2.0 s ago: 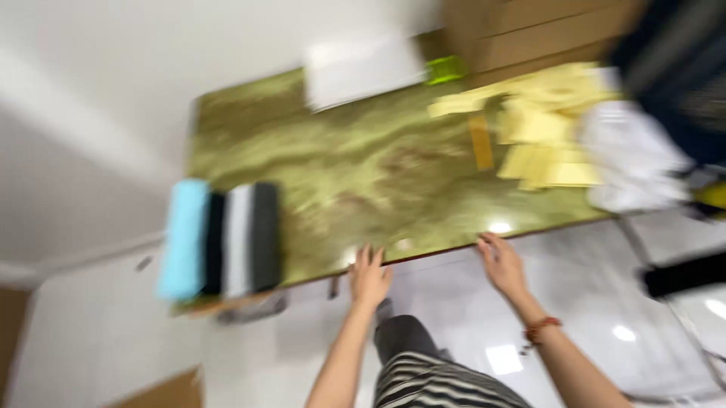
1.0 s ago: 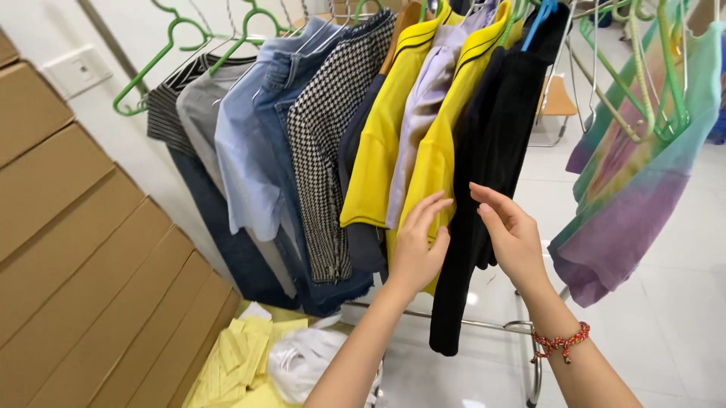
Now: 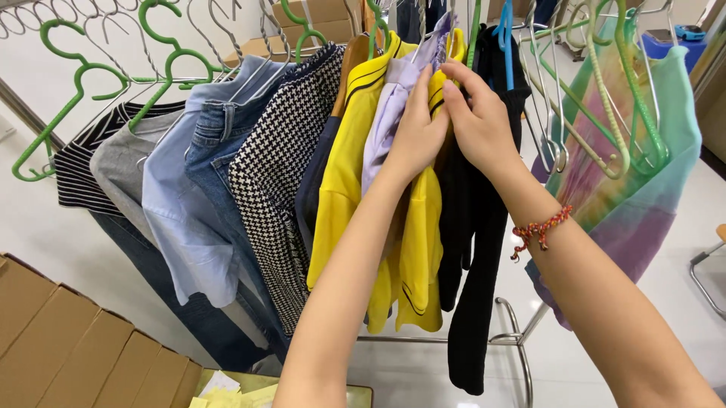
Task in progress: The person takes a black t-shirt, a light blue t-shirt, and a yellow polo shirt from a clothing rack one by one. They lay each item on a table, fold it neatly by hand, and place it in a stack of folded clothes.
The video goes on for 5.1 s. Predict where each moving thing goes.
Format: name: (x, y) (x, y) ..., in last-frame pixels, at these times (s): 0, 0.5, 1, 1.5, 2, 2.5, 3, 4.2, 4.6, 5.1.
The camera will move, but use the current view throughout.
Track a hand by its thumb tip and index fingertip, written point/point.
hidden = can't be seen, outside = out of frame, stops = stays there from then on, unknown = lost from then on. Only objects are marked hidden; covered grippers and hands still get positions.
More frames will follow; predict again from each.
yellow polo shirt with black trim: (423, 210) (433, 216) (426, 222) (432, 243) (442, 255) (443, 281) (460, 333) outside outside outside
left hand: (451, 101)/(430, 65) (451, 160)/(431, 156) (426, 192)/(422, 176) (441, 185)/(428, 187) (447, 186)/(438, 183) (444, 206)/(433, 212) (470, 267)/(448, 272) outside outside outside
right hand: (447, 85)/(442, 67) (419, 91)/(427, 91) (429, 91)/(432, 90) (431, 88)/(426, 94) (424, 79)/(409, 70) (459, 182)/(443, 178) (498, 260)/(500, 255) outside outside outside

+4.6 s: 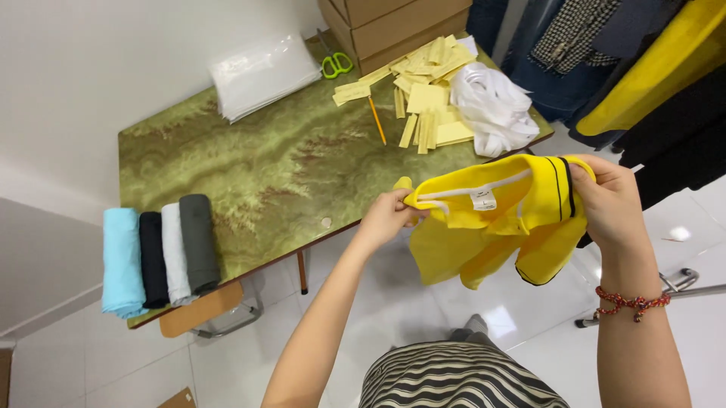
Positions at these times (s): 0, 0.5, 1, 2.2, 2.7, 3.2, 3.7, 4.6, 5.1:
yellow polo shirt with black trim: (497, 221) (435, 245) (379, 270) (325, 304) (314, 297) (330, 267) (363, 259) (309, 230) (273, 152)
left hand: (413, 212)/(422, 204) (373, 249)/(352, 252) (351, 239)/(349, 238) (325, 263)/(317, 240) (307, 268)/(303, 257) (310, 298)/(304, 289) (284, 285)/(285, 277) (213, 275)/(227, 279) (161, 185)/(179, 180)
right hand: (571, 163)/(555, 165) (499, 180)/(489, 190) (411, 227)/(414, 233) (326, 264)/(318, 249) (320, 263)/(318, 248) (326, 232)/(318, 220) (398, 211)/(394, 203) (350, 155)/(344, 146) (280, 53)/(278, 44)

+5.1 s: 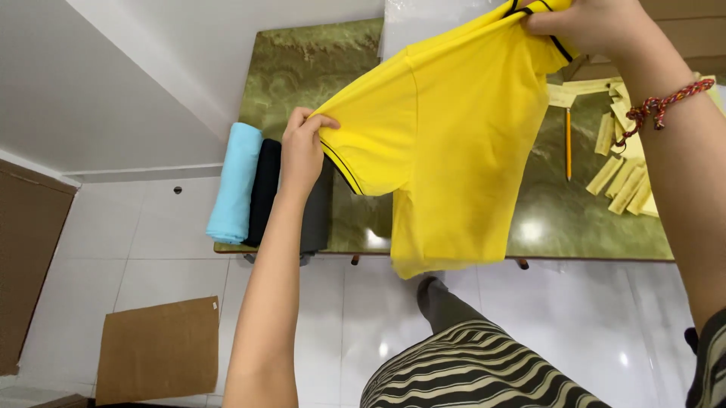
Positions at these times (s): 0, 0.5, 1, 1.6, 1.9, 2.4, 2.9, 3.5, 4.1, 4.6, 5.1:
yellow polo shirt with black trim: (456, 142) (440, 134) (442, 132) (444, 137) (441, 134) (443, 138) (450, 144) (450, 155) (451, 154) (451, 164) (449, 175)
left hand: (315, 125)/(335, 128) (347, 101)/(356, 105) (375, 106)/(364, 113) (389, 112)/(373, 90) (386, 116)/(368, 94) (382, 122)/(370, 92) (436, 138)/(458, 116) (423, 83)/(409, 77) (410, 94)/(417, 87) (426, 101)/(416, 102) (423, 113)/(426, 110)
right hand: (532, 23)/(534, 9) (476, 31)/(476, 26) (478, 54)/(482, 40) (495, 70)/(516, 48) (455, 90)/(460, 76) (394, 149)/(393, 128) (477, 102)/(472, 106) (509, 60)/(500, 79) (486, 92)/(490, 93) (475, 113)/(478, 97) (485, 131)/(482, 125)

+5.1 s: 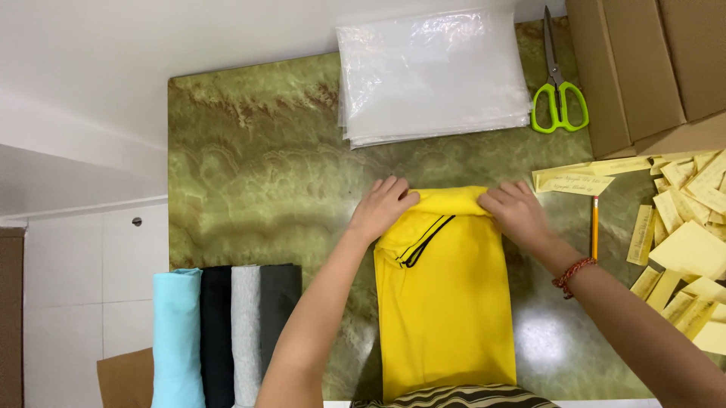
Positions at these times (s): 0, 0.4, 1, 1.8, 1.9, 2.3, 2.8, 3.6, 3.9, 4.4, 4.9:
yellow polo shirt with black trim: (445, 283) (444, 290) (445, 286) (443, 302) (445, 302) (443, 304) (443, 313) (445, 324) (443, 315) stops
left hand: (407, 200)/(411, 199) (410, 220)/(408, 210) (410, 216)/(397, 198) (388, 244)/(387, 241) (390, 251)/(389, 244) (394, 252)/(389, 227) (388, 259)/(396, 245) (400, 297)/(402, 254) (399, 281)/(399, 242) (391, 261)/(392, 236) (381, 257)/(388, 238)
right hand: (486, 209)/(483, 203) (480, 227)/(487, 216) (470, 226)/(472, 187) (484, 248)/(468, 227) (480, 252)/(469, 229) (464, 253)/(468, 217) (466, 265)/(462, 235) (468, 293)/(468, 248) (468, 280)/(470, 240) (482, 260)/(472, 233) (468, 274)/(470, 233)

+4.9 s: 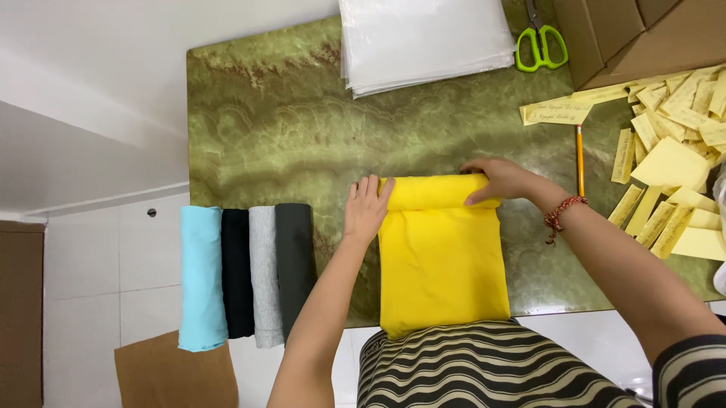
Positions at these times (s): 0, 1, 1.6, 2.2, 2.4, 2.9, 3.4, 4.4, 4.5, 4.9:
yellow polo shirt with black trim: (441, 249) (442, 265) (435, 266) (431, 252) (428, 250) (446, 247) (444, 262) (440, 222) (439, 219) (428, 234)
left hand: (383, 201)/(389, 180) (406, 226)/(410, 216) (402, 245)/(401, 204) (405, 229)/(401, 198) (405, 229)/(402, 198) (405, 236)/(410, 202) (407, 250)/(415, 218) (412, 235)/(408, 203) (407, 233)/(408, 201) (399, 245)/(405, 219)
right hand: (464, 204)/(465, 171) (466, 235)/(469, 210) (454, 230)/(457, 196) (458, 232)/(485, 192) (470, 234)/(500, 199) (476, 206)/(488, 160) (461, 243)/(460, 208) (475, 220)/(498, 192) (474, 225)/(495, 186) (456, 238)/(458, 196)

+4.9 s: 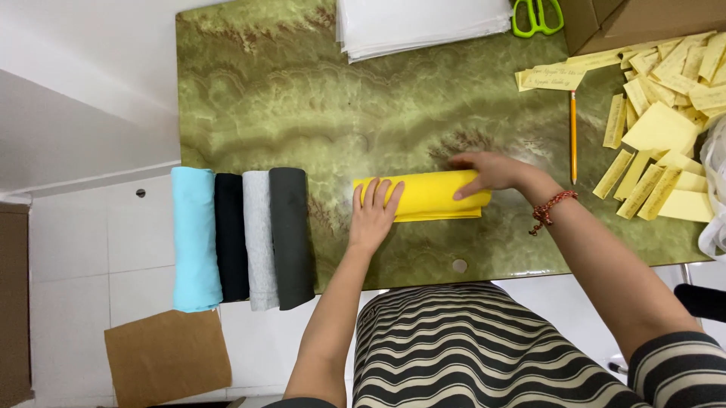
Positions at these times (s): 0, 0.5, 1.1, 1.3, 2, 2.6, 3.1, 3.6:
yellow polo shirt with black trim: (423, 195) (387, 187) (386, 188) (313, 186) (229, 233) stops
left hand: (393, 213)/(401, 183) (385, 212)/(362, 179) (368, 232)/(340, 202) (313, 242)/(270, 225) (263, 271)/(220, 278) (334, 220)/(314, 199) (396, 219)/(382, 193) (403, 229)/(385, 206)
right hand: (451, 200)/(453, 161) (428, 190)/(411, 160) (422, 187)/(412, 145) (355, 167)/(333, 119) (252, 184)/(233, 161) (366, 191)/(363, 164) (488, 226)/(505, 201) (486, 232)/(503, 197)

